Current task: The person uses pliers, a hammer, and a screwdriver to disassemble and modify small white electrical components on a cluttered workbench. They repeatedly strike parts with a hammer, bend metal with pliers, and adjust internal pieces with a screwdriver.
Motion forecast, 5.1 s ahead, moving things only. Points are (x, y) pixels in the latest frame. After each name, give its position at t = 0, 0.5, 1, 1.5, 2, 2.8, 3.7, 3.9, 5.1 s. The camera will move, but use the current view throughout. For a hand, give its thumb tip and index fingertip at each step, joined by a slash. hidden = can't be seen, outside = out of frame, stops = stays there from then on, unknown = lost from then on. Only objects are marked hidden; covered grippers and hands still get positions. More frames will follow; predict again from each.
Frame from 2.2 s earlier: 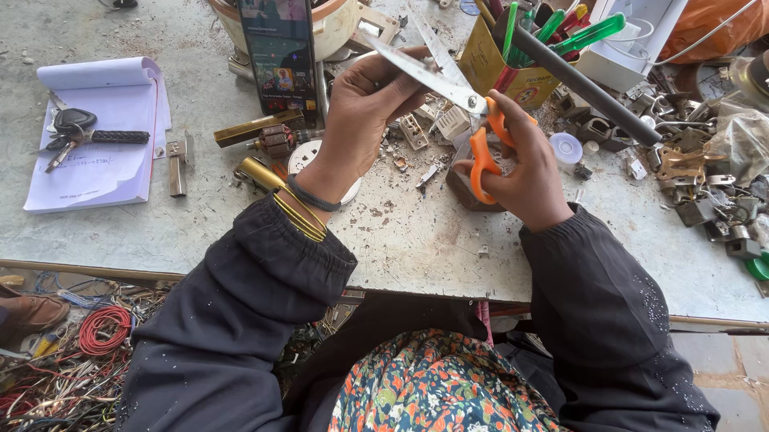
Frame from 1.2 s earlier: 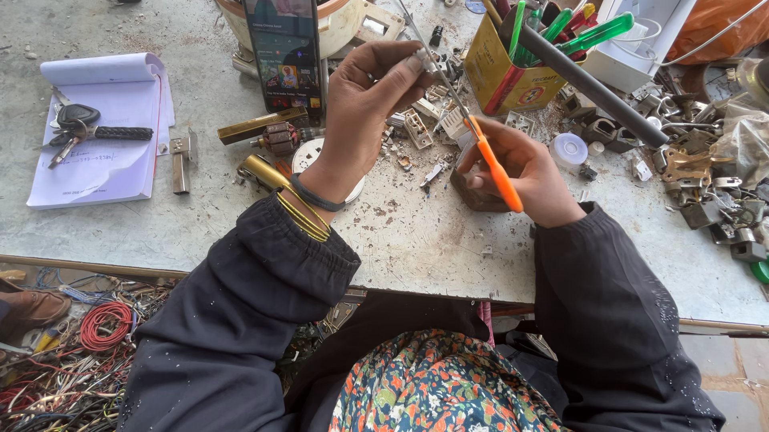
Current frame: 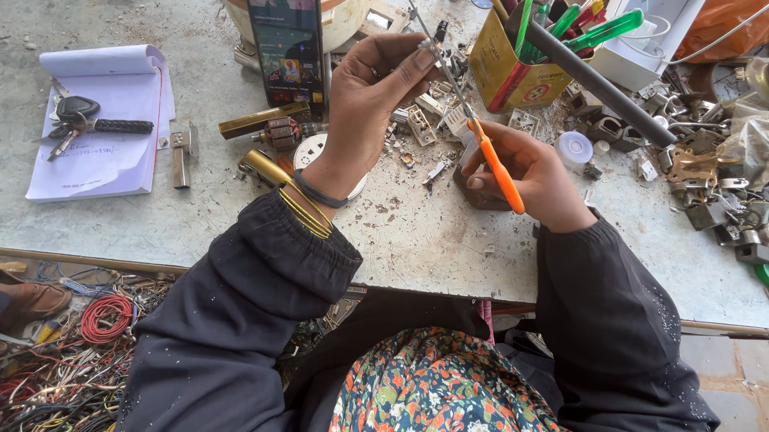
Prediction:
orange-handled scissors: (469, 114) (487, 106) (483, 110) (485, 110) (480, 110) (476, 113) stops
left hand: (416, 61)/(419, 44) (417, 60)/(420, 45) (418, 65)/(424, 44) (437, 89)/(446, 67) (435, 85)/(441, 75) (435, 88)/(441, 83) (437, 95)/(444, 88) (436, 93)/(440, 88) (441, 95)/(445, 92)
right hand: (474, 183)/(473, 125) (481, 169)/(504, 104) (476, 183)/(495, 110) (461, 187)/(504, 96) (465, 174)/(500, 101) (467, 168)/(491, 106) (459, 171)/(487, 113) stops

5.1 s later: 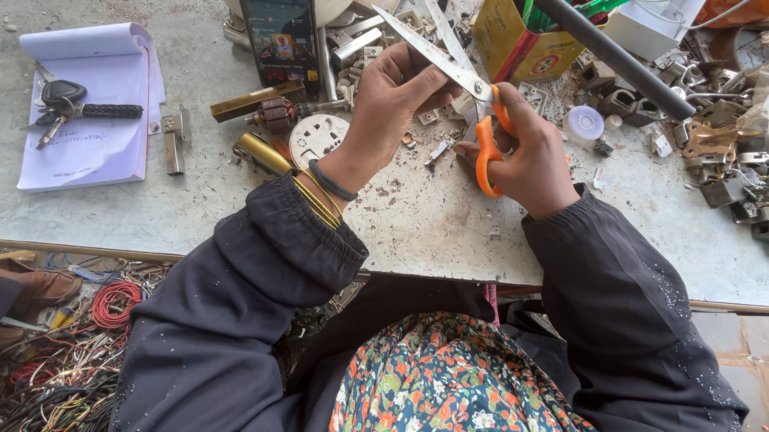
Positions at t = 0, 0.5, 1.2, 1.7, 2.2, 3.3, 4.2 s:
orange-handled scissors: (479, 90) (506, 75) (538, 64) (546, 81) (535, 115) (522, 111) (522, 111)
white rectangular switch module: hidden hidden hidden hidden (429, 52) (441, 82) (495, 144)
tiny metal contact piece: hidden (457, 67) (437, 68) hidden hidden hidden hidden
left hand: (439, 67)/(444, 63) (448, 77)/(456, 58) (425, 67)/(432, 64) (415, 98)/(424, 79) (422, 56)/(410, 47) unknown
right hand: (463, 151)/(494, 89) (482, 132)/(515, 79) (568, 125)/(567, 62) (578, 135)/(584, 82) (557, 127)/(558, 104) (451, 107)/(449, 84) (606, 100)/(603, 87)

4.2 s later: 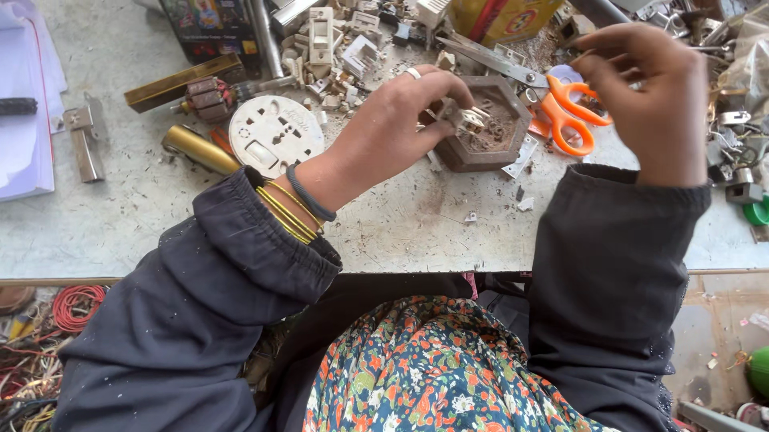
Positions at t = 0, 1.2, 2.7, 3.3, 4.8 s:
long-nose metal pliers: hidden hidden hidden outside (413, 3)
white rectangular switch module: hidden hidden (475, 130) (460, 126) (460, 134)
white rectangular switch module: (466, 118) (404, 131) stops
left hand: (454, 125)/(462, 102) (345, 9)/outside (450, 132)/(462, 109) (443, 132)/(456, 100) (404, 44)/(399, 35)
right hand: (588, 60)/(586, 44) (496, 92)/(521, 39) outside outside (458, 167)/(449, 120)

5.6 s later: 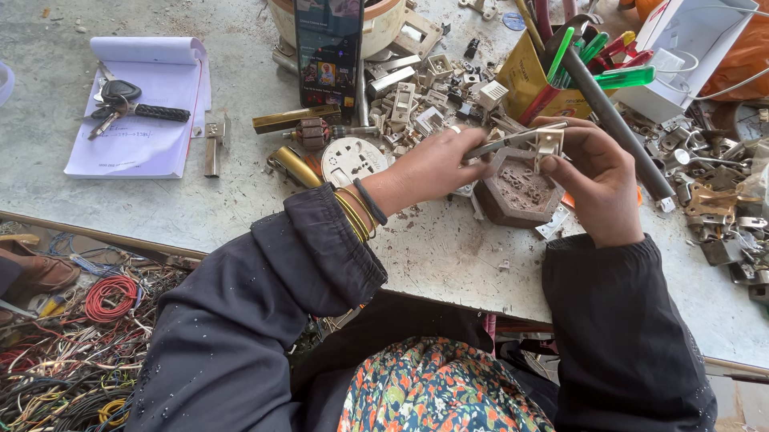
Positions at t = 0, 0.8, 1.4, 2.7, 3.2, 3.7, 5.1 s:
claw hammer with dark handle: (604, 110) (604, 110) (604, 110) (613, 87) (680, 184) (595, 237) (623, 260)
long-nose metal pliers: (502, 142) (513, 129) (506, 135) (495, 154) (480, 155) (478, 152) (475, 158)
white rectangular switch module: (549, 144) (590, 127) (581, 133) (563, 166) (548, 178) (537, 174) (535, 181)
left hand: (491, 166)/(481, 156) (489, 154)/(491, 140) (499, 159)/(493, 142) (500, 165)/(471, 151) (487, 169)/(471, 143) (477, 167)/(466, 137) (476, 173)/(468, 144)
right hand: (545, 160)/(547, 136) (579, 135)/(583, 104) (573, 141)/(575, 117) (621, 125)/(650, 95) (635, 227)/(681, 204) (584, 280)/(597, 254) (605, 299)/(633, 256)

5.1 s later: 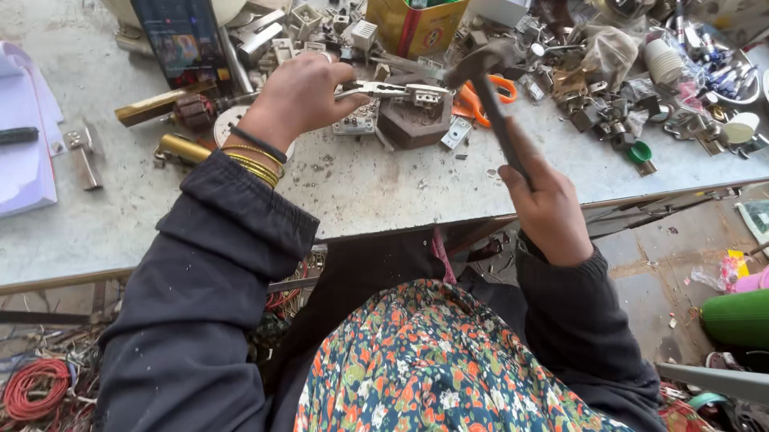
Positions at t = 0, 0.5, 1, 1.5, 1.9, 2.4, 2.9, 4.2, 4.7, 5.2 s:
claw hammer with dark handle: (500, 120) (511, 169) (537, 157) (566, 147) (566, 147) (566, 147) (566, 147) (528, 122) (531, 94) (507, 114)
small broken switch fragment: hidden hidden hidden (522, 167) (491, 138) hidden hidden hidden hidden hidden
left hand: (370, 102)/(355, 78) (370, 98)/(342, 87) (369, 97)/(341, 85) (374, 97)/(346, 85) (375, 99)/(347, 89) (367, 97)/(339, 89) (364, 96)/(339, 82) (370, 104)/(344, 93) (371, 106)/(344, 91) (374, 105)/(350, 83)
right hand: (506, 173)/(514, 126) (523, 214)/(532, 176) (541, 201)/(556, 167) (504, 158)/(503, 138) (485, 142)/(488, 133) (535, 174)/(539, 166) (726, 39)/(758, 13) (513, 173)/(545, 124) (514, 156)/(541, 102) (498, 161)/(522, 112)

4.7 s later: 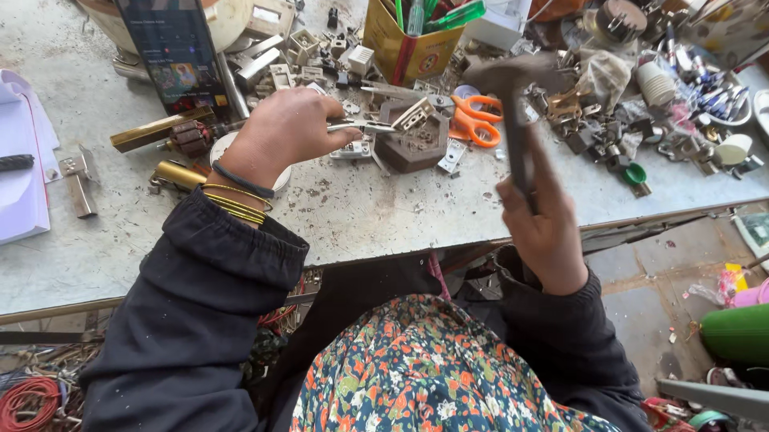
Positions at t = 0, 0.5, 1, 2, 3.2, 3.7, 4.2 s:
claw hammer with dark handle: (517, 132) (493, 150) (484, 152) (518, 136) (544, 131) stops
long-nose metal pliers: (354, 125) (359, 124) (356, 118) (367, 119) (385, 108) stops
white rectangular switch module: (413, 115) (419, 128) (417, 118) (429, 109) (452, 74) (449, 84) (447, 89)
left hand: (359, 140)/(333, 124) (362, 140)/(338, 117) (359, 134)/(336, 111) (364, 131)/(340, 123) (377, 135)/(371, 108) (381, 137)/(377, 109) (354, 156)/(381, 100)
right hand: (501, 193)/(526, 140) (486, 195)/(509, 147) (486, 199)/(488, 153) (528, 156)/(532, 125) (453, 88)/(468, 62) (453, 96)/(465, 68) (451, 101)/(465, 77)

